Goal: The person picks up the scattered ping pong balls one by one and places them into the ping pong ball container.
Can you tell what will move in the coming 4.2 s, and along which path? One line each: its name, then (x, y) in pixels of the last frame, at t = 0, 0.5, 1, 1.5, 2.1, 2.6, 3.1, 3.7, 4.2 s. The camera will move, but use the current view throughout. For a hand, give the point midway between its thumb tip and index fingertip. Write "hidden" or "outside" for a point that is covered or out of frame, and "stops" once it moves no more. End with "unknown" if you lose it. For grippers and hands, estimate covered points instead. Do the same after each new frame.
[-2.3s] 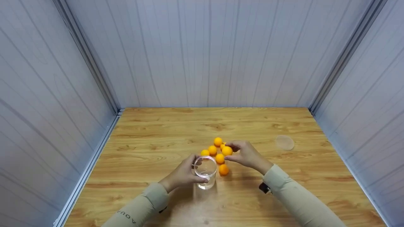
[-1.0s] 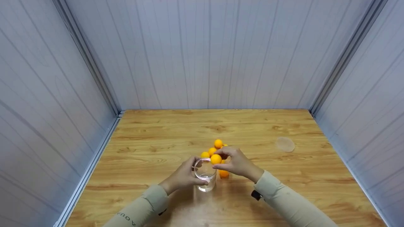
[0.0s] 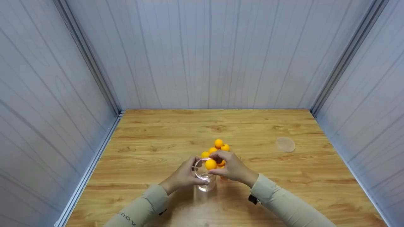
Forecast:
orange ping pong ball: (211, 165) (210, 165) (210, 166) (211, 166) (205, 182) stops
right hand: (206, 165) (207, 167) (206, 168) (207, 168) (207, 166) (212, 158) (220, 159) (221, 165) (220, 170)

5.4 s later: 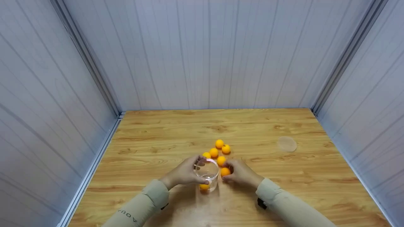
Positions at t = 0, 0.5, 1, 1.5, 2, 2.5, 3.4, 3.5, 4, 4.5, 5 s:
orange ping pong ball: (225, 172) (225, 172) (225, 169) (225, 165) (225, 161) (225, 159) (224, 154) (224, 154) (219, 157) (215, 163) (212, 168)
right hand: (221, 173) (220, 173) (220, 170) (220, 165) (220, 161) (220, 158) (218, 154) (218, 153) (214, 157) (210, 163) (207, 166)

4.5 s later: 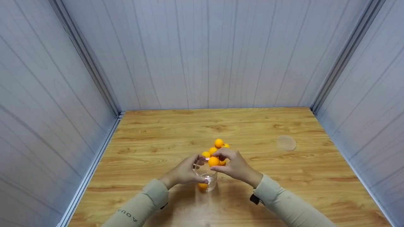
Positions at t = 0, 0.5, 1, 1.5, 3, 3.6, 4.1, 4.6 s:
orange ping pong ball: (214, 162) (212, 167) (211, 168) (212, 168) (210, 176) stops
right hand: (209, 162) (206, 165) (207, 167) (207, 166) (213, 156) (218, 157) stops

